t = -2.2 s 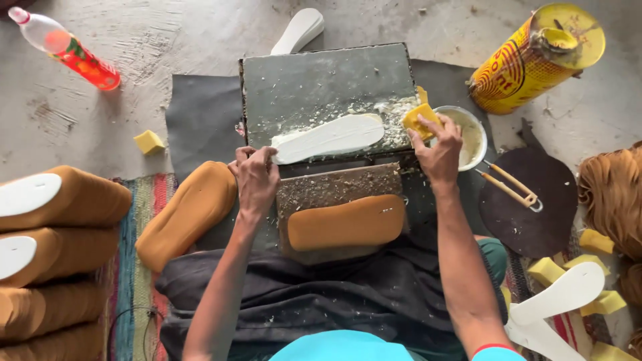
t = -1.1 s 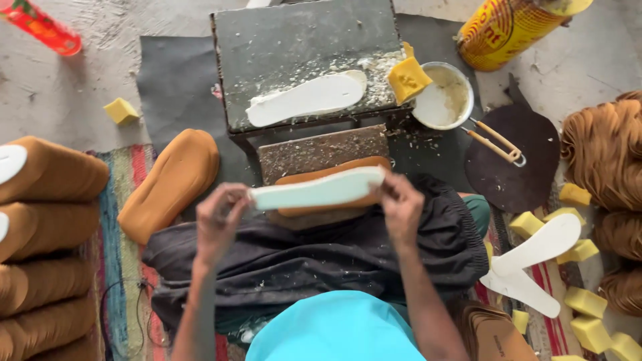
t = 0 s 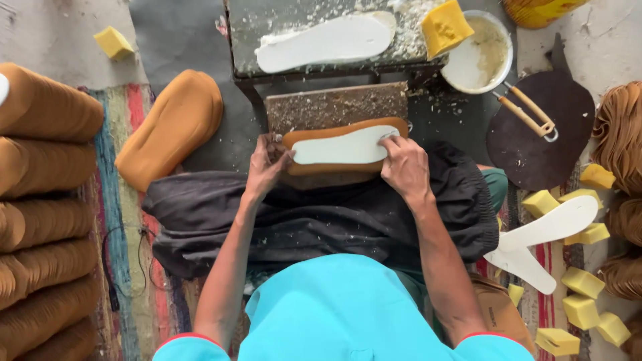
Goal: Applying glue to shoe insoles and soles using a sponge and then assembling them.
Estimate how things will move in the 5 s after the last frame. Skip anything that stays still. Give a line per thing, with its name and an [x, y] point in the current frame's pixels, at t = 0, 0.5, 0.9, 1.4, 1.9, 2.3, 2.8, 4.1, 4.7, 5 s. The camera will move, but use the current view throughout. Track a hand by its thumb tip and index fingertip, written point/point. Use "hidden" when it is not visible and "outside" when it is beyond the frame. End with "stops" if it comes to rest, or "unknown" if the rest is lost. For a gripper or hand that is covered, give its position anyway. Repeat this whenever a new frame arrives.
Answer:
brown sole piece: [169, 128] [169, 128] [169, 128] [169, 128] [169, 128] [169, 128] [158, 118] [378, 141] [350, 147] [353, 141]
left hand: [293, 151]/[280, 138] [295, 149]/[280, 138] [294, 149]/[279, 139] [302, 162]/[304, 128] [302, 165]/[300, 132] [300, 162]/[305, 150] [138, 130]/[124, 126] [305, 146]/[302, 132] [291, 155]/[285, 140] [287, 152]/[277, 141]
right hand: [391, 154]/[380, 142] [386, 174]/[358, 135] [376, 176]/[351, 141] [375, 179]/[354, 142] [372, 176]/[352, 140] [371, 179]/[354, 142] [450, 170]/[439, 160] [425, 130]/[425, 123] [396, 136]/[406, 132] [401, 135]/[407, 139]

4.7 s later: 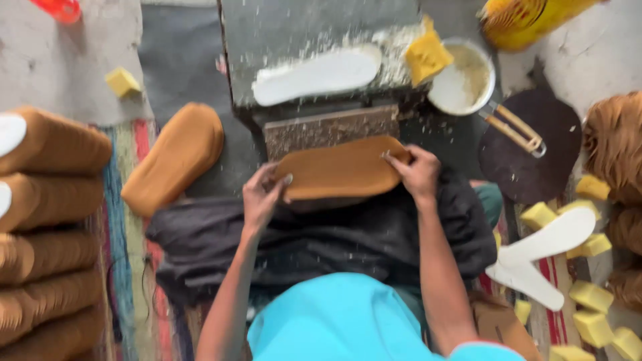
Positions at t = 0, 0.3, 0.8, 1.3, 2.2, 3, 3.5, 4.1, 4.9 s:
black cloth: [326, 239] [326, 239] [326, 239] [326, 239] [326, 239] [319, 272] [335, 336] [345, 292] [334, 234]
left hand: [287, 178]/[281, 164] [284, 175]/[274, 165] [292, 173]/[270, 147] [292, 173]/[282, 150] [193, 202]/[176, 191] [135, 264]/[117, 262] [56, 342]/[13, 359] [167, 263]/[142, 253] [220, 222]/[208, 207]
right hand: [388, 156]/[398, 152] [393, 155]/[400, 158] [396, 155]/[401, 160] [393, 154]/[398, 164] [421, 171]/[431, 172] [403, 214]/[420, 229] [439, 278]/[451, 299] [430, 231]/[444, 230] [401, 193]/[408, 193]

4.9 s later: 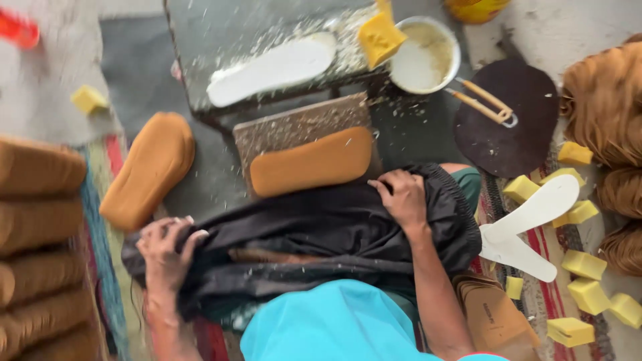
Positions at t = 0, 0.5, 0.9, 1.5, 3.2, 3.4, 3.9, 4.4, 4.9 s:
stack of white insoles: hidden hidden hidden hidden hidden hidden [320, 153] [172, 128] outside
left hand: [201, 235]/[189, 222] [233, 258]/[225, 241] [233, 273]/[237, 255] [164, 239]/[155, 235] [189, 175]/[169, 171] [200, 175]/[171, 165] [369, 205]/[362, 155] [241, 162]/[217, 134] [261, 44]/outside
right hand: [374, 185]/[381, 184] [322, 263]/[325, 251] [321, 274]/[319, 272] [294, 269]/[298, 257] unknown

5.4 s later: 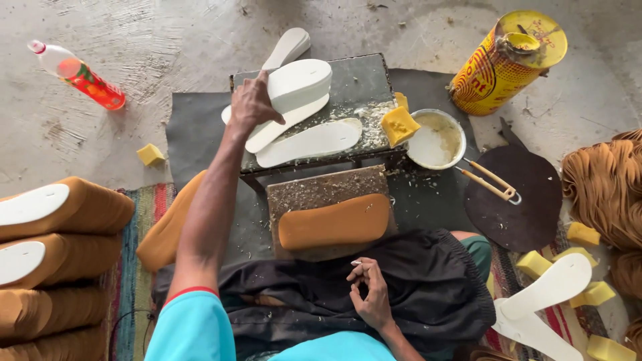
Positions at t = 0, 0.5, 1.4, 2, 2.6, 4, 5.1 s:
stack of white insoles: [284, 98] [288, 103] [315, 129] [313, 133] [310, 148] [303, 141] [288, 145]
left hand: [283, 124]/[269, 79] [286, 128]/[271, 104] [301, 155]/[296, 114] [300, 164]/[296, 109] [303, 161]/[282, 109] [256, 128]/[245, 133] [270, 180]/[253, 114]
right hand: [354, 287]/[356, 274] [352, 283]/[354, 271] [351, 280]/[352, 263] [331, 317]/[317, 306] [336, 325]/[320, 315] [377, 152]/[387, 150] [333, 156]/[341, 82]

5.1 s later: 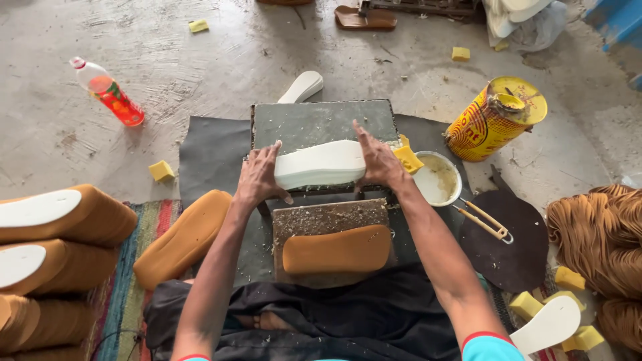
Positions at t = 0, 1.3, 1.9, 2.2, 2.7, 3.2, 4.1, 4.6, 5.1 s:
left hand: [286, 202]/[277, 140] [321, 280]/[332, 245] [341, 290]/[335, 250] [295, 279]/[291, 255] [283, 273]/[285, 258] [282, 274]/[300, 272] [356, 292]/[324, 227] [349, 285]/[310, 230] [349, 285]/[313, 237]
right hand: [347, 184]/[359, 118] [359, 253]/[359, 243] [446, 240]/[464, 235] [451, 257]/[467, 233] [464, 248]/[476, 236] [490, 278]/[511, 285] [371, 286]/[344, 293] [355, 295]/[349, 281] [349, 288]/[354, 287]

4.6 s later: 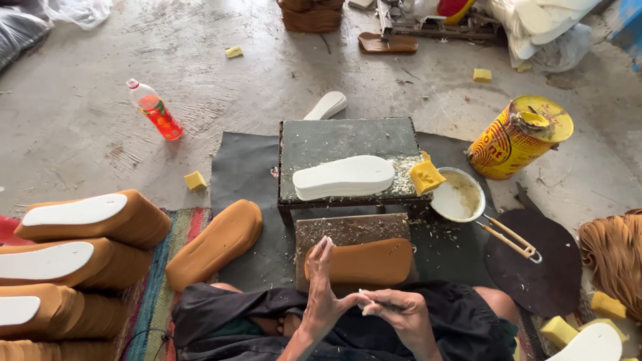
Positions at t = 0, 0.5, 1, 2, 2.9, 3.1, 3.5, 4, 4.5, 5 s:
left hand: [366, 296]/[329, 239] [367, 296]/[331, 246] [351, 298]/[346, 278] [350, 287]/[365, 304] [333, 280]/[359, 286] [337, 282]/[360, 284] [349, 286]/[353, 274] [327, 252]/[352, 238] [356, 253]/[358, 229] [324, 238]/[324, 208]
right hand: [372, 306]/[366, 291] [366, 300]/[371, 299] [382, 302]/[382, 307] [375, 304]/[371, 300] [372, 310]/[373, 298] [376, 307]/[376, 301] [375, 293]/[375, 288] [349, 324]/[338, 299] [365, 319]/[363, 259] outside/[357, 314]

